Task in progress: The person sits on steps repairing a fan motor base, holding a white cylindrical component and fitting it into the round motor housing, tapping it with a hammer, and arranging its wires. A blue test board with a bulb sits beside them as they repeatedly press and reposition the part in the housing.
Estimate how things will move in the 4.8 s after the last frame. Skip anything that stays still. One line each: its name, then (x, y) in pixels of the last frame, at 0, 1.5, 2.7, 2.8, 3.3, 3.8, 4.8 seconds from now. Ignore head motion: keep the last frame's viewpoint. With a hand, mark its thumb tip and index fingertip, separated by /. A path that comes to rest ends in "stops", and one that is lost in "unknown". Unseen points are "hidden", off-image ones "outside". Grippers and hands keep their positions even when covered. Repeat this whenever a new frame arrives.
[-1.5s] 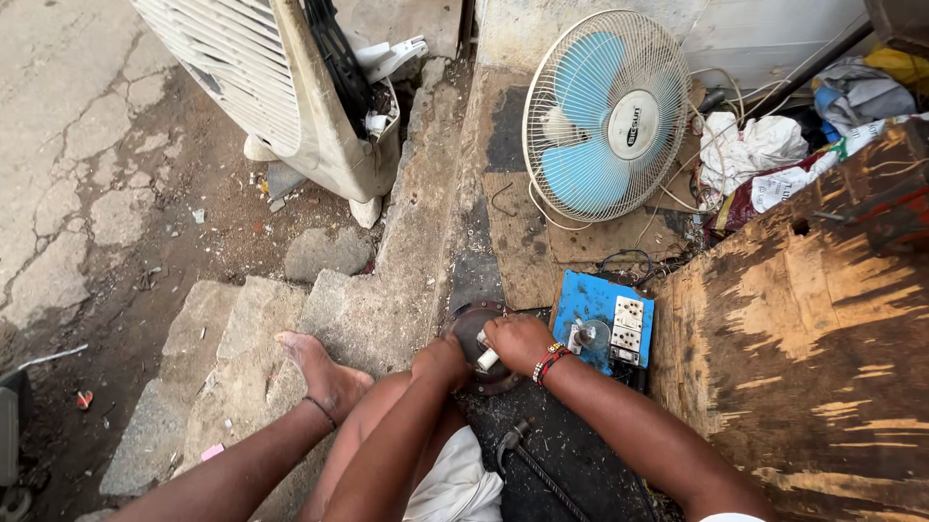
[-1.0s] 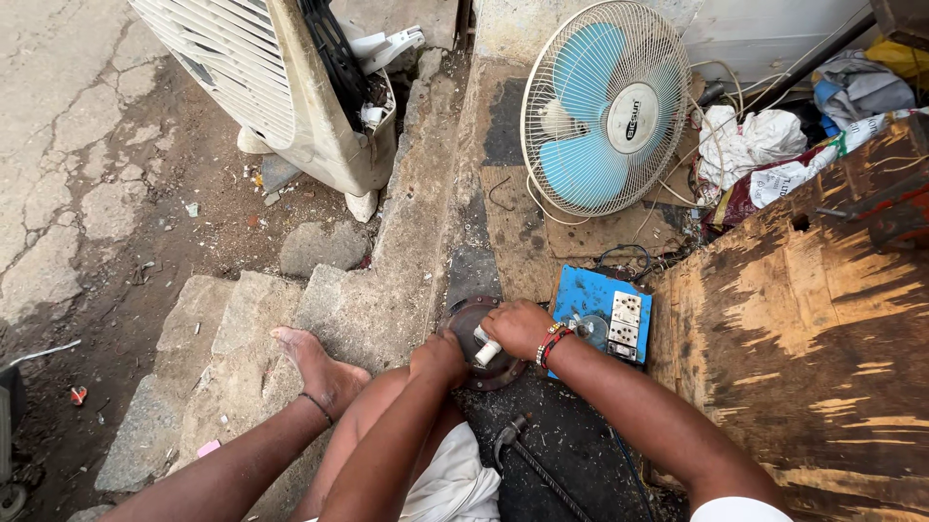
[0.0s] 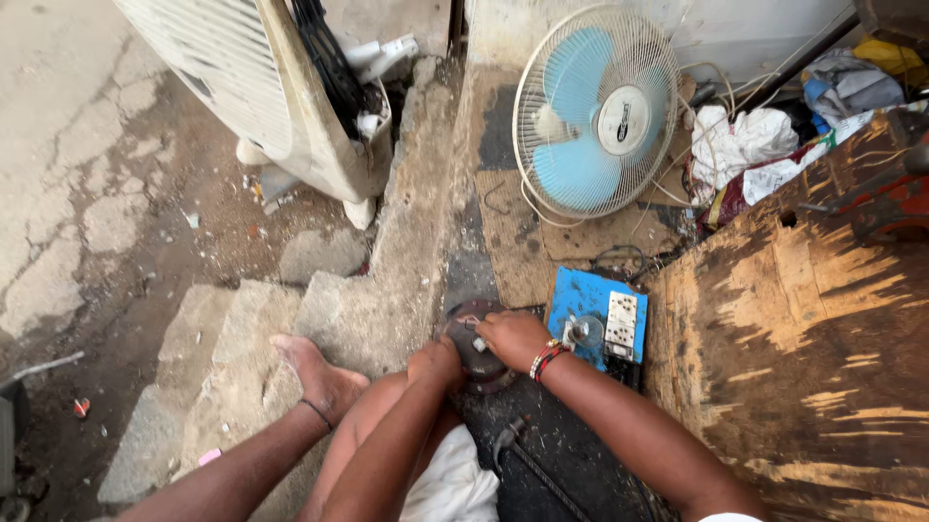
claw hammer: (537, 468) (537, 468) (537, 468) (537, 468) (537, 468) (537, 468) (553, 481)
left hand: (465, 368)/(443, 347) (454, 359)/(441, 341) (463, 373)/(443, 354) (462, 374)/(443, 356) (463, 375)/(450, 365) (455, 374)/(450, 367) (461, 370)/(446, 350)
right hand: (489, 340)/(488, 336) (492, 332)/(493, 330) (479, 337)/(495, 339) (479, 336)/(495, 341) (482, 336)/(495, 331) (480, 332)/(495, 336) (535, 480)/(545, 475)

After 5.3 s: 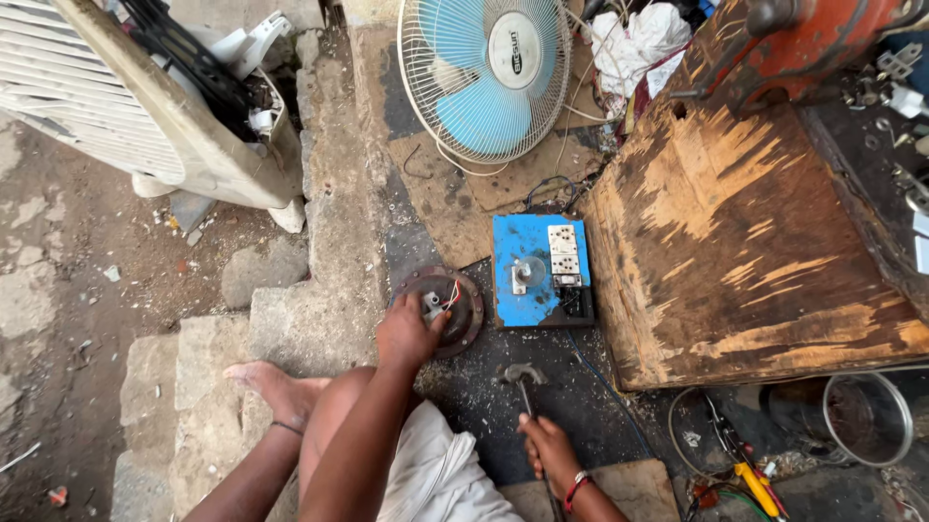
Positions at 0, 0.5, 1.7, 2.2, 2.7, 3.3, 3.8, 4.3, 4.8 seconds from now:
claw hammer: (531, 413) (528, 403) (526, 380) (491, 360) (529, 398) (534, 410) (531, 409) (510, 417) (505, 426)
left hand: (444, 316)/(419, 299) (442, 303)/(427, 299) (433, 297)/(419, 293) (429, 300)/(416, 300) (428, 298)/(412, 299) (431, 317)/(421, 317) (415, 341)/(392, 333) (446, 380)/(428, 368) (456, 386)/(435, 371)
right hand: (524, 417)/(521, 434) (525, 410)/(520, 427) (531, 381)/(510, 395) (497, 365)/(481, 384) (522, 406)/(523, 428) (521, 420)/(533, 433) (519, 421)/(530, 427) (512, 430)/(524, 420) (448, 326)/(453, 303)

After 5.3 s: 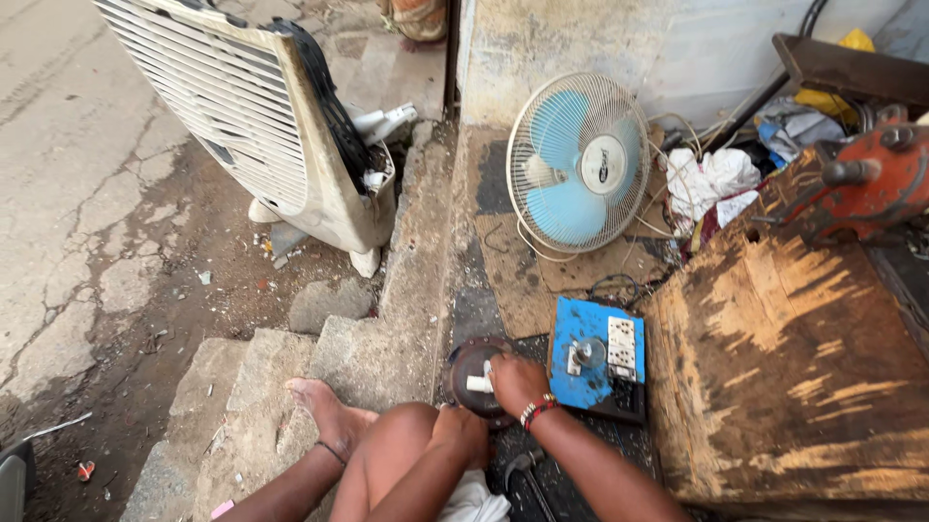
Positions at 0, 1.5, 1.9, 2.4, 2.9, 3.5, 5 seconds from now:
left hand: (491, 455)/(475, 438) (495, 446)/(480, 428) (488, 453)/(475, 440) (495, 453)/(477, 440) (497, 457)/(484, 440) (496, 456)/(480, 443) (491, 404)/(475, 403)
right hand: (490, 375)/(498, 371) (487, 361)/(498, 362) (493, 373)/(493, 365) (494, 371)/(497, 368) (490, 356)/(512, 362) (493, 378)/(495, 359) (536, 451)/(554, 458)

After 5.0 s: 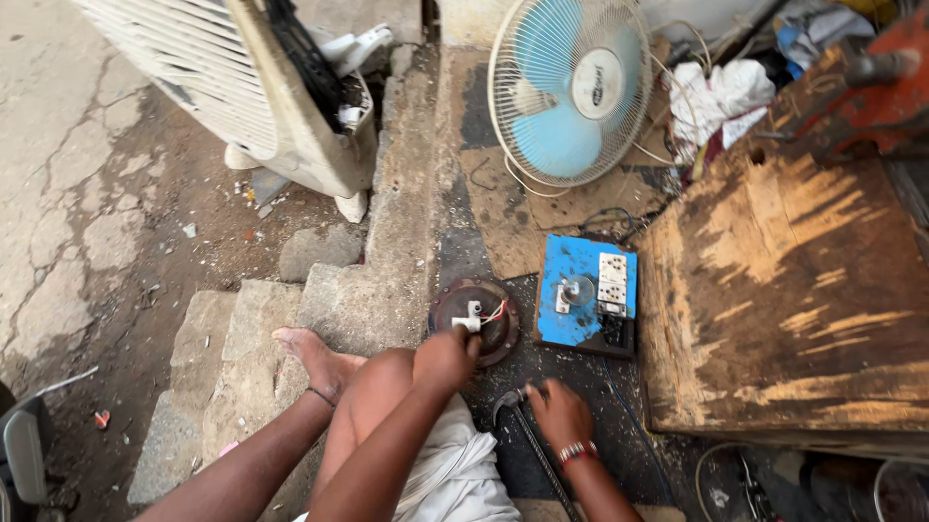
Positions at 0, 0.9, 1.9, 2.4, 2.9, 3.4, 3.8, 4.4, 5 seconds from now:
round brown fan motor housing: (475, 322) (474, 331) (450, 328) (433, 326) (458, 346) (468, 351) (474, 354) (478, 361) (485, 368)
claw hammer: (531, 439) (526, 441) (522, 444) (526, 419) (488, 273) (475, 252) (464, 233) (448, 201) (479, 219)
left hand: (479, 344)/(464, 343) (473, 321)/(464, 327) (441, 315)/(427, 324) (434, 319)/(420, 328) (468, 344)/(459, 351) (477, 356)/(472, 361) (483, 363)/(479, 363) (490, 369)/(486, 370) (499, 364)/(492, 368)
right hand: (527, 386)/(545, 392) (521, 456)/(537, 447) (517, 464)/(530, 452) (520, 435)/(529, 436) (489, 296)/(495, 285) (480, 262)/(490, 255) (459, 241)/(470, 236) (458, 220)/(468, 218) (488, 236)/(500, 232)

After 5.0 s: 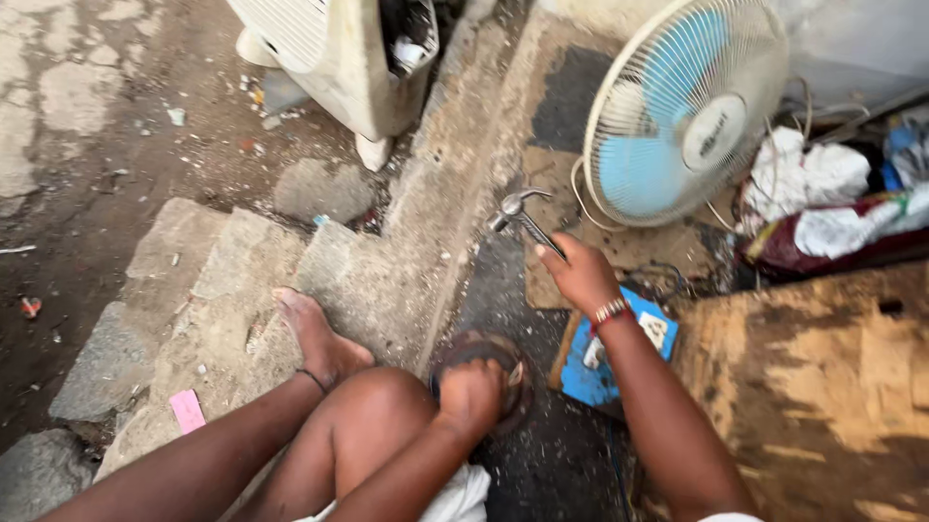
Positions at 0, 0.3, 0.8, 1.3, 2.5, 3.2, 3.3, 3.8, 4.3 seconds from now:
round brown fan motor housing: (482, 378) (481, 354) (489, 352) (482, 342) stops
white cylindrical capacitor: hidden hidden (488, 358) (488, 358) (482, 344) (476, 334) (473, 316) (493, 316) (492, 316)
claw hammer: (541, 238) (584, 357) (542, 511) (543, 511) hidden hidden hidden (546, 515) (546, 515)
left hand: (498, 379)/(489, 380) (497, 350)/(485, 354) (468, 319)/(448, 324) (452, 321)/(435, 315) (454, 318)/(442, 306) stops
right hand: (537, 253)/(548, 249) (579, 377)/(579, 385) (530, 505)/(528, 515) (532, 447)/(544, 445) (484, 326)/(495, 320) (484, 326)/(499, 319) (482, 321)/(500, 317) (499, 318)/(498, 307) (495, 327)/(501, 325)

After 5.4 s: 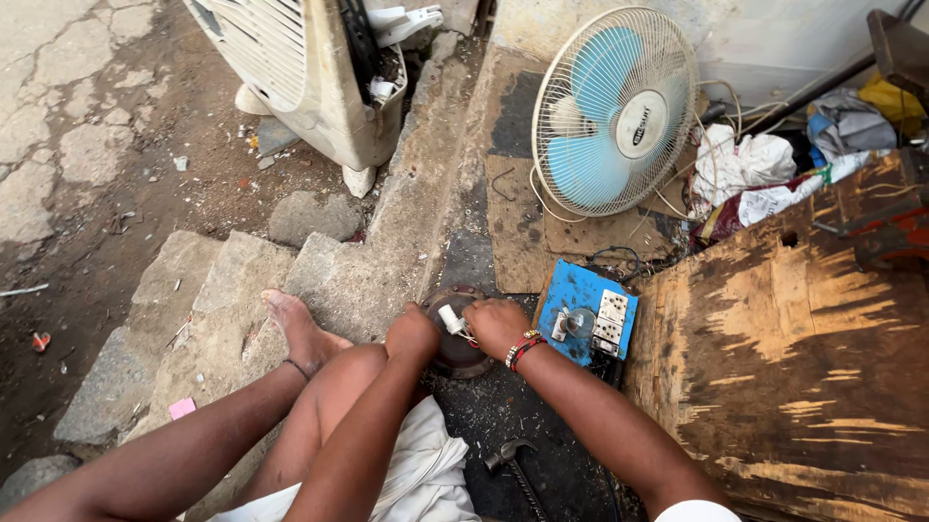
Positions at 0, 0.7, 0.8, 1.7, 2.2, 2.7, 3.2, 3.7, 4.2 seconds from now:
round brown fan motor housing: (459, 332) (460, 334) (460, 335) (458, 335) (462, 373) (462, 373) (462, 373) (462, 373) (470, 364)
white cylindrical capacitor: (450, 319) (448, 321) (446, 322) (448, 313) (448, 301) (456, 326) (470, 349) (472, 354) (472, 356)
left hand: (421, 315)/(414, 314) (418, 319)/(408, 316) (418, 319)/(408, 316) (427, 317)/(420, 299) (363, 318)/(351, 290) (383, 353)/(392, 346) (404, 277)/(388, 256) (359, 262)/(337, 240) (452, 303)/(448, 318)
right hand: (473, 323)/(475, 322) (472, 328)/(472, 328) (471, 328)/(474, 327) (462, 319)/(470, 315) (466, 299)/(466, 296) (476, 325)/(476, 321) (487, 348)/(496, 340) (488, 353)/(499, 345) (488, 355)/(499, 352)

